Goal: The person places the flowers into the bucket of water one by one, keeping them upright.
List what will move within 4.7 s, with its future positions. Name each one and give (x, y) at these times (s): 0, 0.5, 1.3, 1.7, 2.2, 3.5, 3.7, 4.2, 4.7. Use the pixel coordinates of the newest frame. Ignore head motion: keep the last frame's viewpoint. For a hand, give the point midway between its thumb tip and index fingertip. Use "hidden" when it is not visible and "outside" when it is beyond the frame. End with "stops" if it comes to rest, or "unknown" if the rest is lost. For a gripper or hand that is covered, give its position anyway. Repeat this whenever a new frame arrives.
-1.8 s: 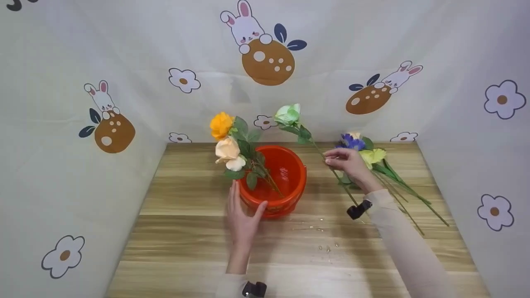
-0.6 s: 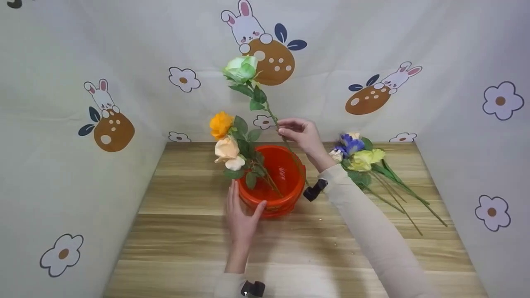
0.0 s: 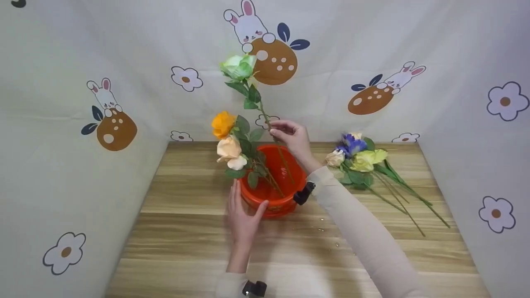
pale green rose: (239, 68) (237, 106) (244, 109) stops
right hand: (267, 130) (263, 153) (265, 160) (265, 156) (267, 154) (362, 177) (366, 185) (364, 196) (362, 192)

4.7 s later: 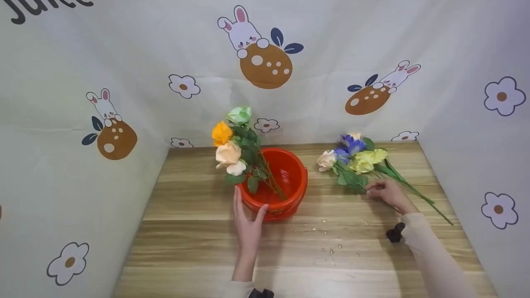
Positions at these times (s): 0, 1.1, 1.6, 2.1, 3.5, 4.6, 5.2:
cream rose: (327, 160) (314, 150) (305, 145) (294, 139) (230, 122) (223, 133) (223, 134)
right hand: (363, 193) (354, 185) (347, 179) (337, 173) (277, 157) (259, 176) (263, 166)

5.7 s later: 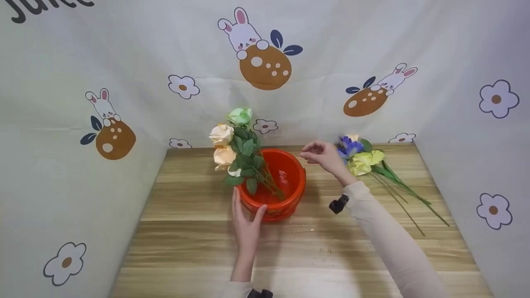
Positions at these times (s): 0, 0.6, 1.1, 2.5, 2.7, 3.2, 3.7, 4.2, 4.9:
yellow iris: (365, 161) (365, 161) (365, 161) (359, 164) (358, 163) (351, 154) (329, 140) (294, 122) (258, 108)
right hand: (298, 155) (351, 156) (372, 172) (369, 187) (369, 187) (362, 179) (339, 165) (308, 148) (272, 135)

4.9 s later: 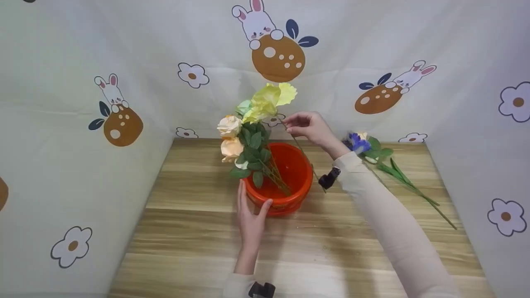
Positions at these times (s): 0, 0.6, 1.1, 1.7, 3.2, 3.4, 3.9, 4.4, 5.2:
yellow iris: (270, 100) (255, 93) (257, 113) (266, 124) stops
blue iris: (357, 144) (357, 144) (357, 144) (357, 144) (357, 144) (357, 144) (353, 148) (353, 148) (347, 152)
right hand: (282, 129) (265, 122) (264, 139) (270, 150) (363, 160) (369, 167) (370, 171) (366, 174) (360, 179)

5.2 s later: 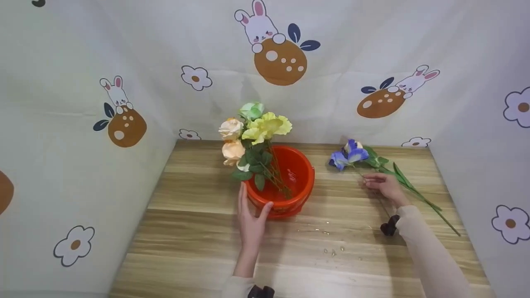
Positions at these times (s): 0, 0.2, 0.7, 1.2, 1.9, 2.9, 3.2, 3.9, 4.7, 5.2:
blue iris: (348, 156) (344, 156) (343, 149) (336, 134) (299, 106) (244, 110) (243, 118) (243, 131) (250, 132) (250, 132)
right hand: (362, 183) (361, 182) (358, 178) (351, 166) (319, 140) (262, 141) (261, 149) (265, 164) (271, 163) (284, 161)

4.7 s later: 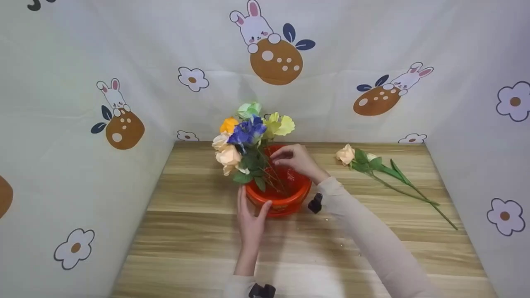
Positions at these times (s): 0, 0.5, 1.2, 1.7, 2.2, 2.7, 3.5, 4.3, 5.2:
peach rose: (346, 154) (346, 154) (346, 154) (346, 154) (346, 154) (346, 154) (347, 155) (337, 146) (312, 120)
right hand: (269, 163) (282, 160) (317, 155) (351, 159) (376, 174) (380, 184) (375, 188) (372, 179) (350, 157)

